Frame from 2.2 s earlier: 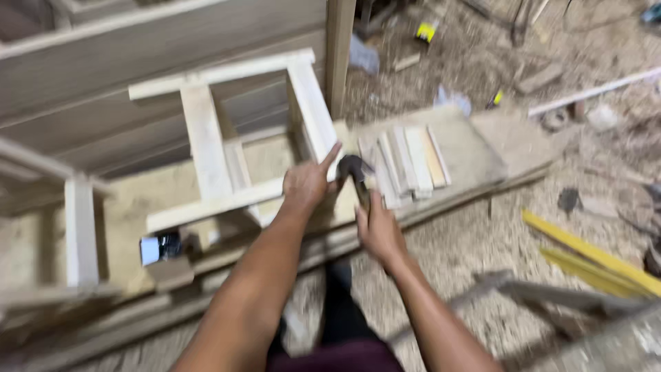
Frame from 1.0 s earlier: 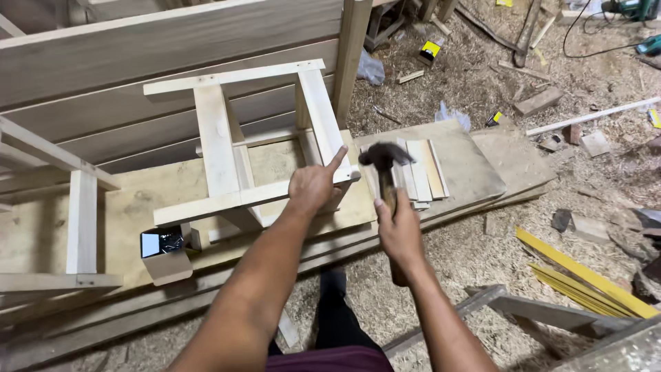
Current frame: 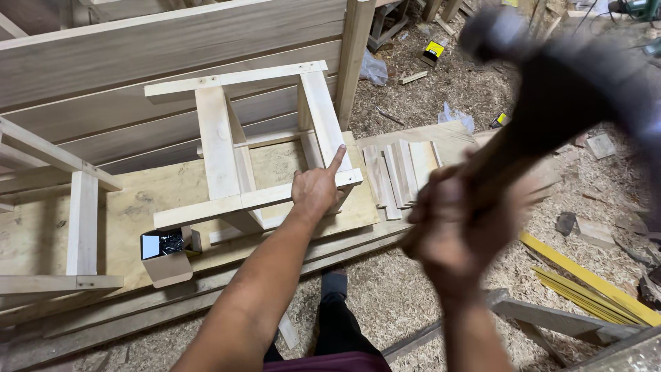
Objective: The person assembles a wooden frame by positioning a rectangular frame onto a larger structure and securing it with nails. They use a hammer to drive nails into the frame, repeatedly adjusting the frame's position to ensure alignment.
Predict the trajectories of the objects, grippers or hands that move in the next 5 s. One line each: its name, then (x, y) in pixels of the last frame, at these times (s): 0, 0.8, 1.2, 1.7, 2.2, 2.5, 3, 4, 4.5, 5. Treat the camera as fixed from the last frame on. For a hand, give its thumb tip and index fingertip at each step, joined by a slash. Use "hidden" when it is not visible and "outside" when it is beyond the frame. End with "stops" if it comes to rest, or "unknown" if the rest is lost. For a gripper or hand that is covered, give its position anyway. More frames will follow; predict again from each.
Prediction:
claw hammer with wooden handle: (511, 150) (377, 194) (367, 191) (227, 175) (168, 231) (198, 231) (211, 235) (206, 236) stops
left hand: (342, 196)/(342, 145) (350, 188)/(346, 142) (347, 185)/(345, 144) (205, 182)/(189, 159) (176, 233)/(182, 233) (209, 240)/(211, 240) (214, 245)/(217, 247) stops
right hand: (436, 193)/(443, 182) (369, 212)/(381, 204) (363, 211)/(375, 206) (227, 198)/(236, 189) (178, 250)/(183, 240) (205, 250)/(210, 241) (218, 250)/(220, 240) (213, 248)/(215, 241) stops

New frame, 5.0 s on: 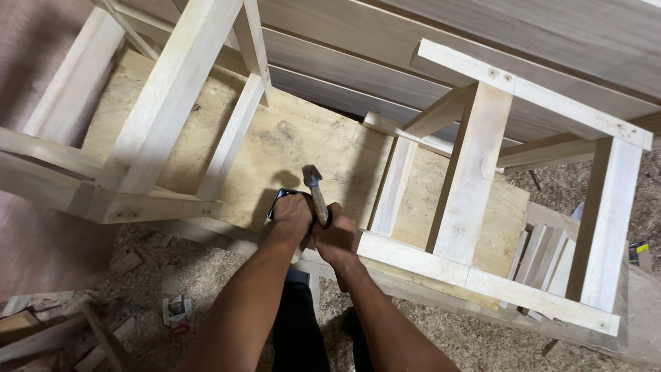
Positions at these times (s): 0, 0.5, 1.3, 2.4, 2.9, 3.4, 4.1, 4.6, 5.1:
claw hammer with wooden handle: (319, 200) (318, 201) (310, 202) (364, 228) (360, 231) (369, 233) (518, 280) (597, 340) (590, 338)
handful of dark nails: hidden hidden (280, 183) (289, 166) (281, 166) (283, 165) (461, 165) (559, 241) (539, 256)
left hand: (308, 204)/(308, 209) (308, 202)/(307, 207) (271, 173)/(280, 177) (296, 161)/(297, 159) (292, 161)/(293, 158) (294, 158)/(293, 158) (475, 165)/(474, 160) (571, 253)/(572, 248) (548, 267)/(552, 264)
right hand: (320, 221)/(325, 216) (316, 220)/(323, 215) (299, 219)/(309, 213) (352, 255)/(360, 241) (350, 257)/(358, 239) (357, 260)/(366, 246) (490, 299)/(500, 294) (565, 349)/(572, 352) (562, 349)/(564, 353)

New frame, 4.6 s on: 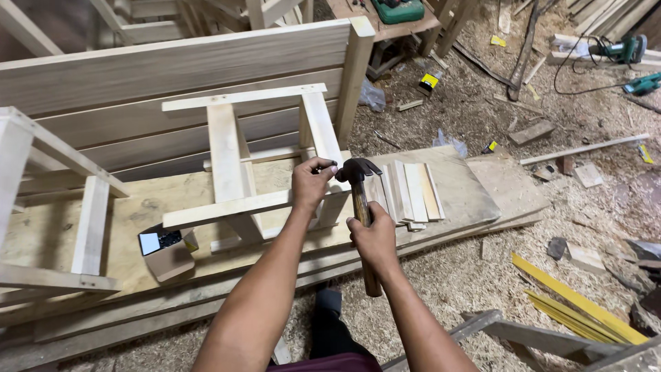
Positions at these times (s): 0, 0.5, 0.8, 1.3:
handful of dark nails: (324, 166) (326, 182) stops
left hand: (335, 169)/(334, 166) (335, 184)/(336, 181) (334, 187)/(337, 185) (332, 190)/(338, 186)
right hand: (350, 219)/(357, 219) (354, 221)/(361, 223) (351, 215)/(362, 199) (351, 215)/(362, 187)

